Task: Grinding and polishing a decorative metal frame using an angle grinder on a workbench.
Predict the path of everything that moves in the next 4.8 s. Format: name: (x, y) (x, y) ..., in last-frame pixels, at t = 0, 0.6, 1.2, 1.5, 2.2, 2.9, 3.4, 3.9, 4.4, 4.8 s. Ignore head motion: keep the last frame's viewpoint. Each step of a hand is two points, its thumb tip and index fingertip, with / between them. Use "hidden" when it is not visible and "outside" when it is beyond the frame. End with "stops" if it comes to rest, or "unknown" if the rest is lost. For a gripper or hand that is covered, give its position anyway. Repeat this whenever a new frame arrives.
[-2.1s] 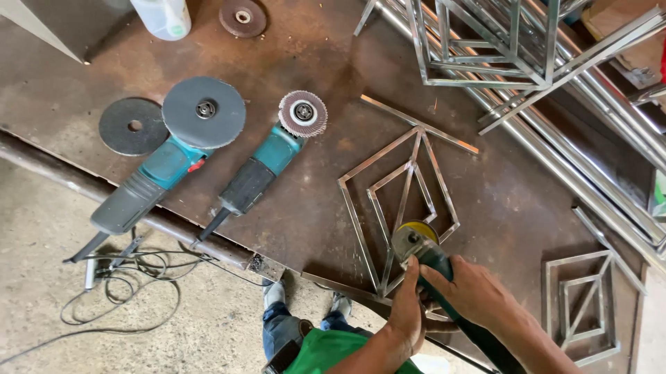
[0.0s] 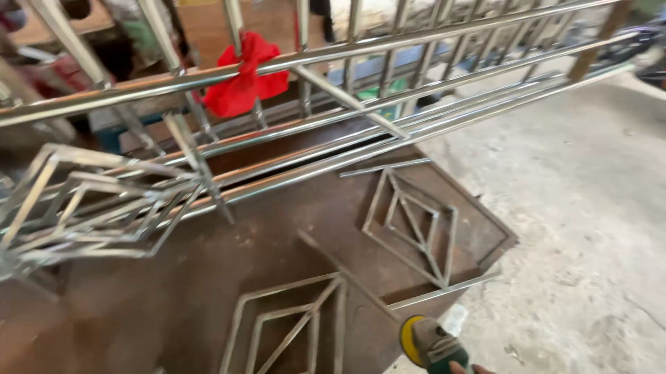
dark green angle grinder with yellow-backed disc: hidden (384, 370) outside outside outside outside outside outside outside outside
diamond-shaped metal frame: (281, 348) (234, 365) outside stops

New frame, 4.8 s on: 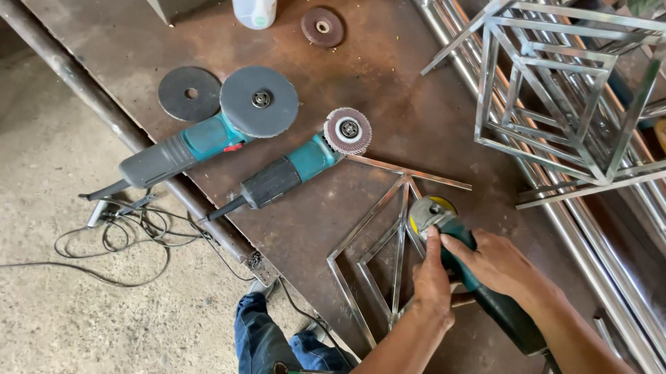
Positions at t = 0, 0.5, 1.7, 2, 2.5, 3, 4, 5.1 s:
dark green angle grinder with yellow-backed disc: (475, 273) (471, 282) (471, 262) (477, 267) (473, 260) (474, 261) outside outside
teal and black angle grinder with flap disc: (302, 163) (302, 163) (302, 163) (302, 163) (302, 163) (302, 163) (302, 163) (315, 181)
left hand: (428, 233)/(439, 257) (421, 246)/(439, 270) (427, 231)/(441, 262) (433, 240)/(445, 271) (426, 230)/(446, 258) (424, 236)/(444, 262) outside (297, 219)/(278, 175)
right hand: (445, 239)/(466, 248) (442, 254)/(465, 263) (444, 241)/(465, 254) (451, 246)/(466, 259) (444, 240)/(466, 253) (441, 242)/(465, 256) (573, 367)/(532, 354) outside

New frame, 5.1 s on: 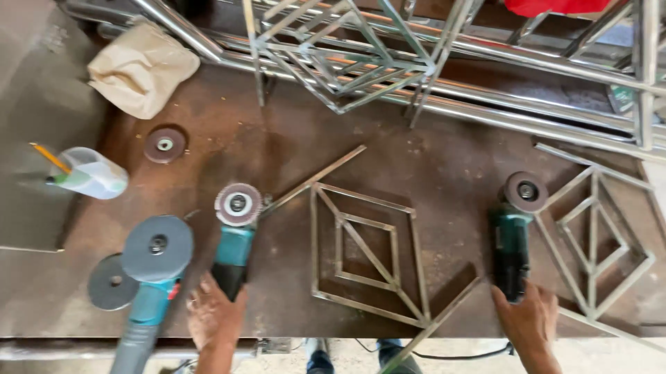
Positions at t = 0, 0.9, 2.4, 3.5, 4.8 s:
dark green angle grinder with yellow-backed disc: (514, 239) (437, 243) stops
teal and black angle grinder with flap disc: (233, 247) (239, 240) (371, 231) (371, 225) (366, 226)
diamond-shaped metal frame: (367, 252) (368, 246) (355, 249) (357, 246) (355, 243)
left hand: (241, 286)/(198, 271) (253, 282)/(217, 276) (354, 234)/(357, 229) (350, 231)/(356, 224) (351, 231)/(352, 225)
right hand: (493, 289)/(521, 282) (370, 312)/(377, 304) (339, 225)/(361, 220) (340, 216)/(366, 211) (340, 221)/(361, 218)

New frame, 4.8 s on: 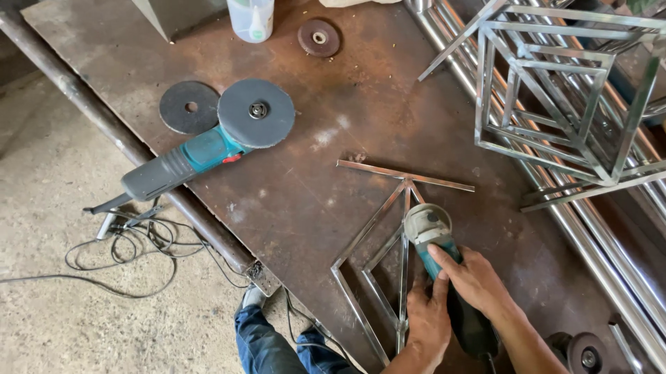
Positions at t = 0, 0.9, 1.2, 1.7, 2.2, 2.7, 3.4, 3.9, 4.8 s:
teal and black angle grinder with flap disc: (448, 276) (456, 283) (451, 285) (444, 283) (431, 308) (413, 322) (410, 316) stops
left hand: (442, 273)/(436, 264) (445, 275)/(441, 274) (438, 272)/(437, 275) (429, 272)/(430, 281) (402, 293)/(425, 307) (384, 295)/(398, 312) (376, 290)/(399, 311) (379, 290)/(393, 313) (374, 294)/(381, 314)
right hand: (431, 252)/(442, 264) (437, 253)/(454, 271) (429, 254)/(443, 273) (421, 252)/(437, 269) (417, 280)/(430, 295) (399, 305)/(412, 313) (393, 300)/(406, 297) (397, 297)/(411, 295) (390, 301)/(409, 303)

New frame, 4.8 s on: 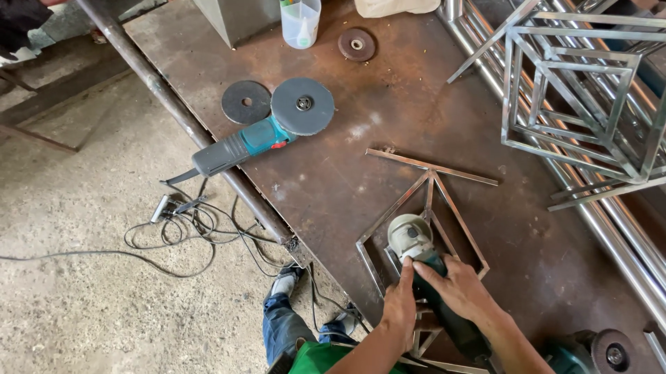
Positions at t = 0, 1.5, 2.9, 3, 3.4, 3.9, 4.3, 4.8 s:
teal and black angle grinder with flap disc: (435, 284) (434, 311) (394, 274) (398, 269) (394, 273) (400, 273) (398, 283) (392, 311)
left hand: (403, 262)/(407, 287) (412, 275)/(416, 307) (365, 251)/(379, 281) (364, 248)/(381, 277) (363, 256)/(383, 278) (366, 256)/(380, 280) (377, 272)/(381, 276) (371, 270)/(379, 301)
right hand: (417, 269)/(435, 276) (428, 283)/(428, 304) (377, 259)/(393, 262) (382, 254)/(396, 258) (378, 257)/(393, 259) (382, 259)/(392, 257) (381, 266)/(395, 267) (389, 279)/(394, 301)

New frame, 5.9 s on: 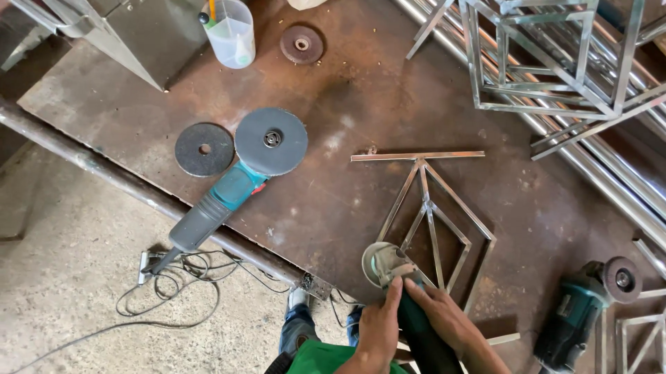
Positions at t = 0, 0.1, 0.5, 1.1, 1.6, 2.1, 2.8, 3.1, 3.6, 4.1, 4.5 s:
teal and black angle grinder with flap disc: (413, 313) (412, 313) (417, 324) (418, 322) (470, 359) outside outside outside outside outside outside
diamond-shaped metal frame: (435, 247) (435, 247) (435, 247) (435, 247) (435, 247) (422, 260) (430, 265) (424, 252) (421, 244) stops
left hand: (396, 280)/(402, 302) (394, 287)/(399, 300) (400, 293)/(406, 310) (400, 288)/(405, 311) (435, 338)/(412, 350) outside outside outside (359, 343)/(345, 345) (354, 333)/(342, 344) (356, 336)/(344, 347)
right hand: (412, 283)/(406, 310) (411, 285)/(405, 310) (419, 295)/(410, 318) (416, 289)/(409, 314) (468, 337)/(458, 354) outside outside outside outside outside outside

